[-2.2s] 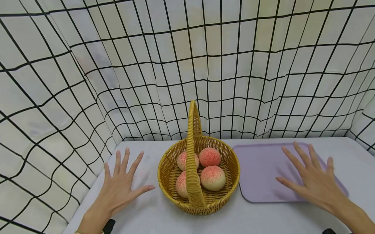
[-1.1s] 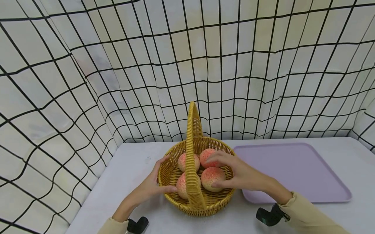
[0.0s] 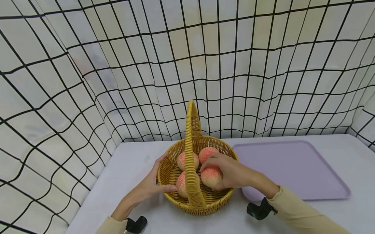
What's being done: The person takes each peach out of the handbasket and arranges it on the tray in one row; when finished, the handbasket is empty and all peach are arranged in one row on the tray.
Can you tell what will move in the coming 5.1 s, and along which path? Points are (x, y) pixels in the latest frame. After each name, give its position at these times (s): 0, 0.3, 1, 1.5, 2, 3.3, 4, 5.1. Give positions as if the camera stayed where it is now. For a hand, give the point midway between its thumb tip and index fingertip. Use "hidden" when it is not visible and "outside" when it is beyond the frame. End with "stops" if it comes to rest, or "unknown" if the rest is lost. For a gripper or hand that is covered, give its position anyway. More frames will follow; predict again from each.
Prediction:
pink and cream peach: (212, 177) (225, 157) (253, 156) (250, 159) stops
pink and cream peach: (186, 185) (186, 185) (186, 185) (186, 185) (186, 185) (185, 186) (189, 189) (241, 152)
right hand: (199, 179) (210, 159) (238, 156) (237, 158) (235, 156) (175, 188) (176, 192) (227, 154)

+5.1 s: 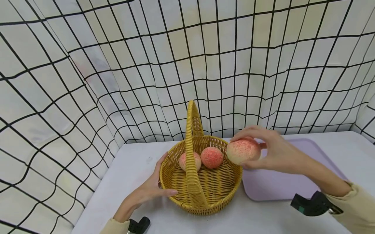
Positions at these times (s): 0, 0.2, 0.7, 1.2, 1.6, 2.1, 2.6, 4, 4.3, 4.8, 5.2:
pink and cream peach: (243, 151) (266, 138) (281, 150) (277, 157) stops
red-pink peach: (212, 157) (212, 157) (212, 157) (212, 157) (212, 157) (212, 157) (212, 157) (211, 158) (210, 164) (208, 175) (211, 172)
right hand: (229, 154) (250, 139) (266, 150) (262, 156) (261, 153) (262, 155) (260, 141) (197, 157) (197, 163) (196, 177) (198, 172)

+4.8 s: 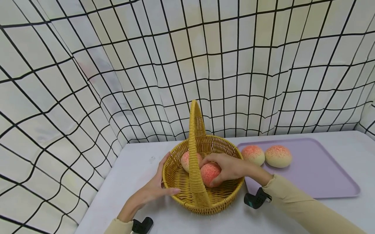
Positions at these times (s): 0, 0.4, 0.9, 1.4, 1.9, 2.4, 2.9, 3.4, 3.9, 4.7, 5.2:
red-pink peach: (211, 174) (214, 171) (272, 155) (314, 160) (311, 158) (307, 158) (305, 156) stops
right hand: (198, 177) (201, 172) (259, 155) (300, 158) (297, 154) (294, 155) (290, 154) (289, 147) (232, 137) (179, 158) (176, 163)

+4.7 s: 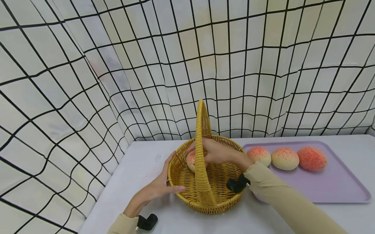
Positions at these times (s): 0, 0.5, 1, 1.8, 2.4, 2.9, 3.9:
pink and cream peach: (197, 161) (195, 163) (206, 160) (230, 153) (321, 152) (350, 157) (340, 160)

